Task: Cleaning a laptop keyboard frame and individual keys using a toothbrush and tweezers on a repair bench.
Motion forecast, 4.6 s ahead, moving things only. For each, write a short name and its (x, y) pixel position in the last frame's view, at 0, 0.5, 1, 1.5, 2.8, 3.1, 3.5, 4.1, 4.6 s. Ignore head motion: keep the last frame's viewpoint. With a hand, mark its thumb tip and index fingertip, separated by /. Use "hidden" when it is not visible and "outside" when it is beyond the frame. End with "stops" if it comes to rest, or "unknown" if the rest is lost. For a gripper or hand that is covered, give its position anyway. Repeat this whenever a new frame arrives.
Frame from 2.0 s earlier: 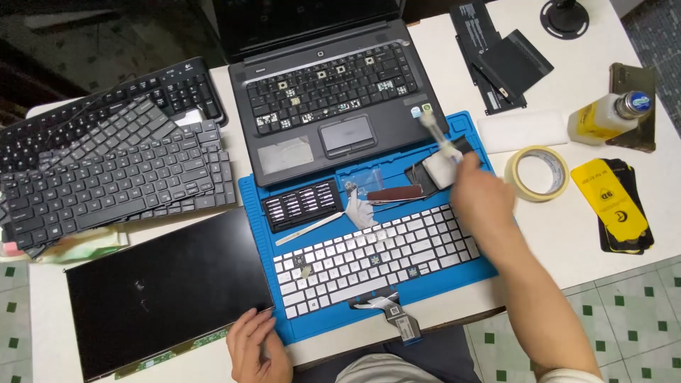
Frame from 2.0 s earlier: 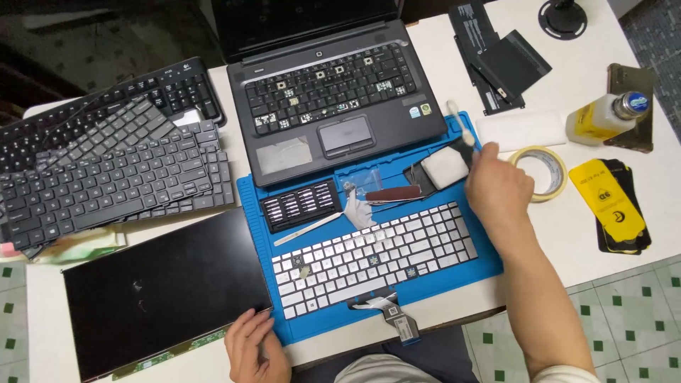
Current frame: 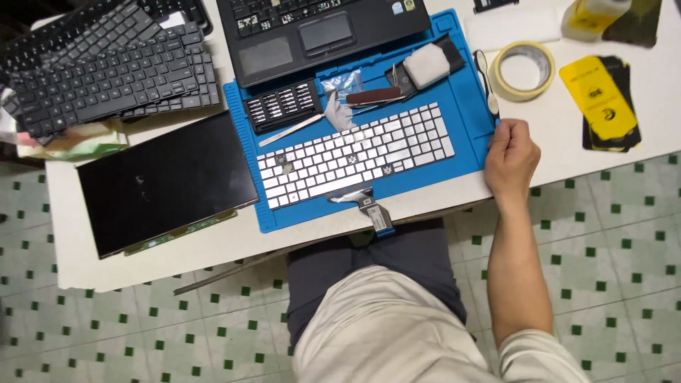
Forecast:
white and blue toothbrush: (491, 96) (486, 103) (494, 104) (479, 151) (484, 159) (477, 140) (463, 147) (474, 155) (463, 174)
small white wiping cloth: (338, 113) (337, 115) (323, 103) (327, 109) stops
right hand: (510, 124)/(499, 130) (501, 128)/(495, 132) (505, 131)/(500, 134) (492, 176)/(492, 164) (499, 180)/(498, 166) (492, 160)/(492, 156) (482, 165)/(488, 164) (490, 175)/(494, 176) (485, 194)/(488, 197)

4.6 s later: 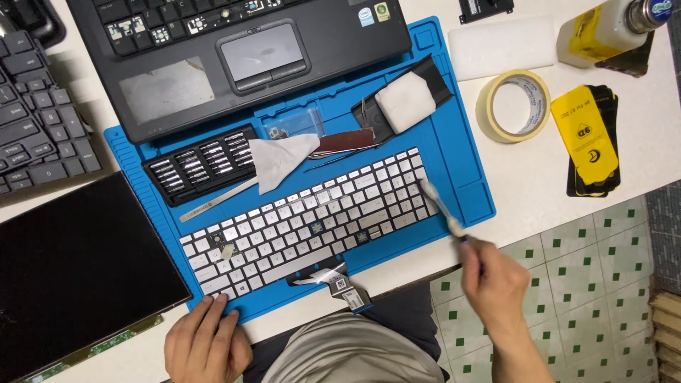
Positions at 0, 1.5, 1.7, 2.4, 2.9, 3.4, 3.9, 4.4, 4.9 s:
white and blue toothbrush: (447, 216) (416, 224) (436, 214) (410, 222) (404, 210) (483, 165) (484, 164) (477, 163) (482, 174)
left hand: (230, 322)/(235, 313) (233, 323)/(236, 312) (232, 320)/(238, 312) (230, 321)/(239, 314) (231, 322)/(239, 314) (350, 214)/(361, 189) (358, 206)/(363, 179) (361, 207)/(368, 179) (357, 215)/(367, 185)
right hand: (473, 245)/(475, 244) (441, 254)/(441, 250) (453, 249)/(455, 245) (438, 252)/(438, 249) (421, 241)/(420, 236) (494, 197)/(486, 198) (491, 196)/(483, 200) (484, 196)/(479, 199) (490, 207)/(484, 209)

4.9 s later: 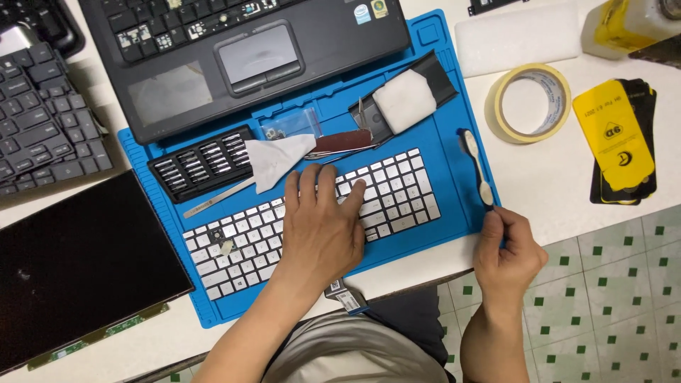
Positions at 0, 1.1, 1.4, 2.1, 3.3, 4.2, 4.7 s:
white and blue toothbrush: (481, 179) (465, 148) (449, 137) stops
left hand: (352, 218)/(364, 187) (396, 218)/(415, 184) (393, 212)/(408, 184) (389, 217)/(406, 185) (380, 229)/(399, 200) stops
right hand: (498, 213)/(492, 215) (453, 184)/(447, 173) (429, 185)/(423, 172) (446, 182)/(429, 171) (418, 192)/(414, 188) (439, 192)/(420, 190) (423, 206)/(419, 199)

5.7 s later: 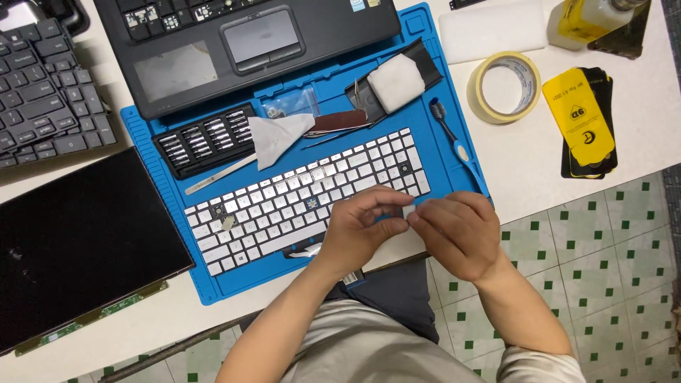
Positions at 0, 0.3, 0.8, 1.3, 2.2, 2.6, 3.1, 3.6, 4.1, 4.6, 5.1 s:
white and blue toothbrush: (455, 144) (455, 144) (455, 144) (455, 147) (397, 198) (400, 205) (423, 170) (390, 136) (388, 141) (386, 149) (380, 150)
silver keycap: (410, 212) (406, 206) (394, 197) (350, 179) (345, 175) (344, 178) (333, 163) (326, 157) (324, 155) (329, 157) (331, 158)
left hand: (410, 221)/(410, 197) (406, 214)/(408, 196) (396, 205)/(398, 185) (347, 188)/(353, 167) (346, 178)/(355, 169) (344, 176)/(353, 168) (324, 163)/(341, 164) (316, 157)/(334, 156) (315, 154)/(333, 156) (320, 156)/(337, 155) (322, 154)/(340, 155)
right hand: (415, 222)/(408, 222) (408, 212)/(406, 214) (403, 206)/(406, 197) (455, 169)/(469, 160) (425, 208)/(418, 198) (432, 212)/(423, 207) (446, 171)/(441, 166) (408, 118)/(407, 127) (408, 116)/(405, 126) (411, 122)/(407, 128) (404, 124)/(404, 131)

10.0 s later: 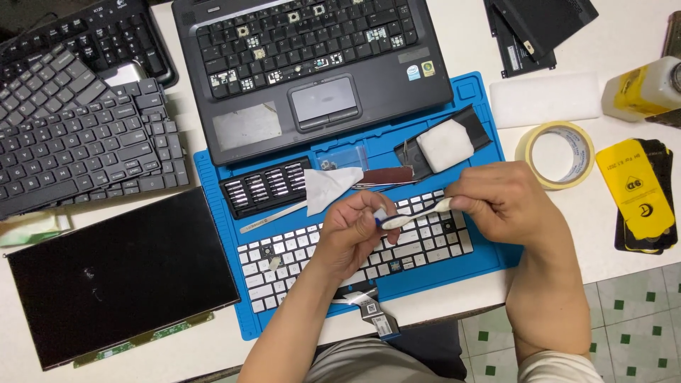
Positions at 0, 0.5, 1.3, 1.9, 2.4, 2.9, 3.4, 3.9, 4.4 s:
white and blue toothbrush: (429, 211) (428, 198) (429, 202) (433, 196) (434, 178) (423, 183) stops
silver keycap: (380, 215) (377, 215) (376, 214) (378, 208) (381, 193) (374, 193) (372, 193) (373, 194) (376, 199)
left hand: (374, 214)/(388, 214) (373, 213)/(384, 211) (372, 212)/(382, 209) (375, 209)/(373, 198) (375, 200)/(378, 186) (370, 199)/(371, 186) (368, 198)/(370, 186) (378, 206)/(371, 186) (377, 208)/(375, 191)
right hand: (453, 196)/(453, 200) (452, 193)/(453, 199) (453, 194)/(456, 199) (459, 187)/(460, 194) (462, 172)/(466, 183) (454, 174)/(457, 184) (451, 178)/(453, 186) (448, 181)/(451, 188) (450, 184)/(452, 191)

